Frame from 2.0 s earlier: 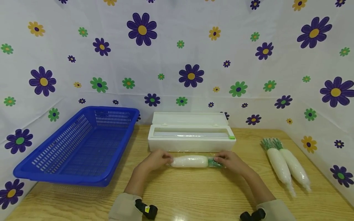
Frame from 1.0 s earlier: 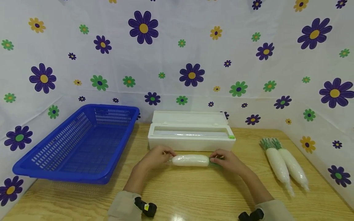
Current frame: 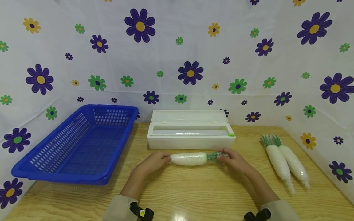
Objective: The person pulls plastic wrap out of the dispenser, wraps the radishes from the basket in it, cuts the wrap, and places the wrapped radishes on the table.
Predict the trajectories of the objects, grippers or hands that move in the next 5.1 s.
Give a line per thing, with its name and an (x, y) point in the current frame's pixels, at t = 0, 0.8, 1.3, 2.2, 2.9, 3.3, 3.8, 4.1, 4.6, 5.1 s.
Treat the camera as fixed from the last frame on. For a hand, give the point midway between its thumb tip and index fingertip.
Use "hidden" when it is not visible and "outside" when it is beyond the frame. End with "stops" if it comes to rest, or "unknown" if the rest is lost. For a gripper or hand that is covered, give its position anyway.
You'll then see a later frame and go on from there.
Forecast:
left hand: (173, 157) (171, 161) (170, 157) (168, 159) (168, 162) stops

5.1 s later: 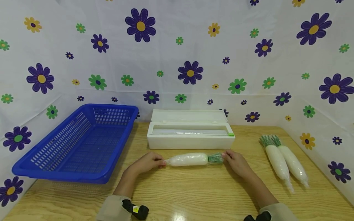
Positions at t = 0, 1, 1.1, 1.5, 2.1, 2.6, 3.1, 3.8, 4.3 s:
plastic-wrapped white radish: (194, 159) (194, 159) (194, 160) (193, 157) (193, 156) (192, 152) (192, 155) (195, 161) (195, 165)
left hand: (167, 163) (167, 161) (167, 161) (165, 158) (163, 157) (165, 151) (167, 154) (170, 165) (183, 160)

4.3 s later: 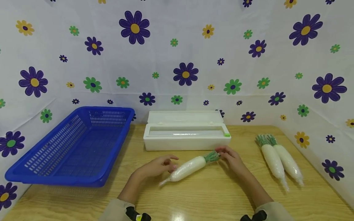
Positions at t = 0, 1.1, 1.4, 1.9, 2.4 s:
plastic-wrapped white radish: (192, 166) (209, 186) (216, 186) (238, 172) (253, 162)
left hand: (179, 161) (206, 182) (214, 180) (234, 170) (249, 162)
right hand: (218, 149) (218, 178) (223, 176) (243, 168) (255, 158)

